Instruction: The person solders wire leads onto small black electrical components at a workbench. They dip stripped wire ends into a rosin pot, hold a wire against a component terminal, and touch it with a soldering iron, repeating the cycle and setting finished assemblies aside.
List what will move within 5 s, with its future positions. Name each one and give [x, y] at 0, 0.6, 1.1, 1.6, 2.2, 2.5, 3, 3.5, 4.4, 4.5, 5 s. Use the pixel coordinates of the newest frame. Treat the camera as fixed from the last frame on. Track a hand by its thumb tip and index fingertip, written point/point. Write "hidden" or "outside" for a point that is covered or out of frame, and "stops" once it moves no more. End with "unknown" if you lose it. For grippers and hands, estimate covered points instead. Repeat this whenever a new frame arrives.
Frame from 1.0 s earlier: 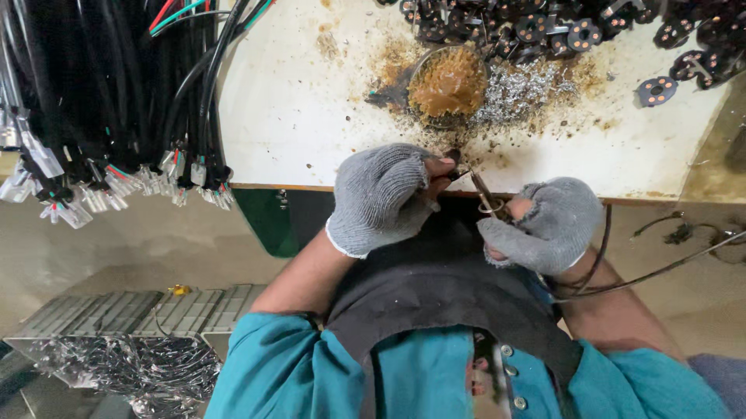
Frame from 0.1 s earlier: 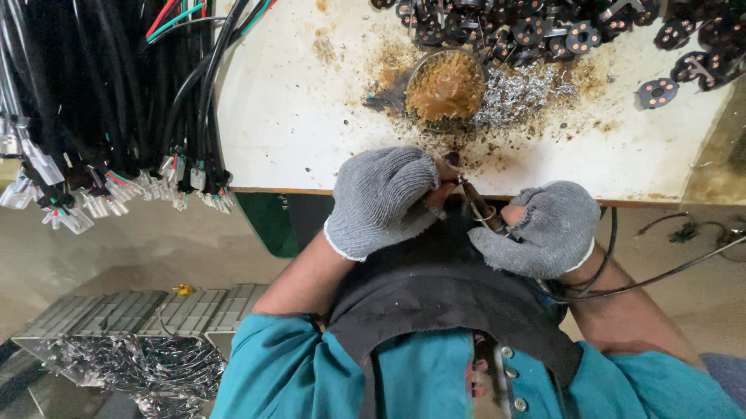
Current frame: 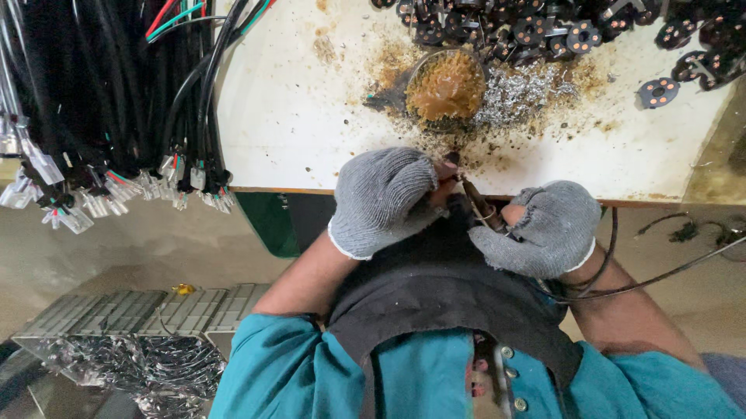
blue-handled soldering iron: [499, 226] [493, 225] [493, 226] [491, 227] [544, 242] [553, 231] [573, 224] [610, 208] [597, 197] [595, 193] [575, 198]
small black round component: [450, 177] [450, 176] [451, 176] [448, 174] [451, 171] [447, 172] [445, 188] [458, 161] stops
left hand: [445, 191]/[439, 178] [443, 185]/[449, 168] [446, 183]/[444, 175] [441, 177]/[446, 161] [437, 196]/[447, 185] [435, 204]/[452, 179] [441, 209]/[438, 211] [444, 270]/[453, 252] [458, 96]/[458, 45] [455, 99]/[456, 50] [399, 169]/[402, 134]
right hand: [482, 242]/[499, 237] [481, 233]/[490, 235] [476, 233]/[504, 233] [485, 230]/[482, 235] [514, 237]/[527, 225] [515, 224]/[522, 207] [530, 184]/[553, 188] [559, 175]/[624, 174] [558, 164]/[614, 154] [556, 161]/[610, 152] [551, 161]/[551, 166]

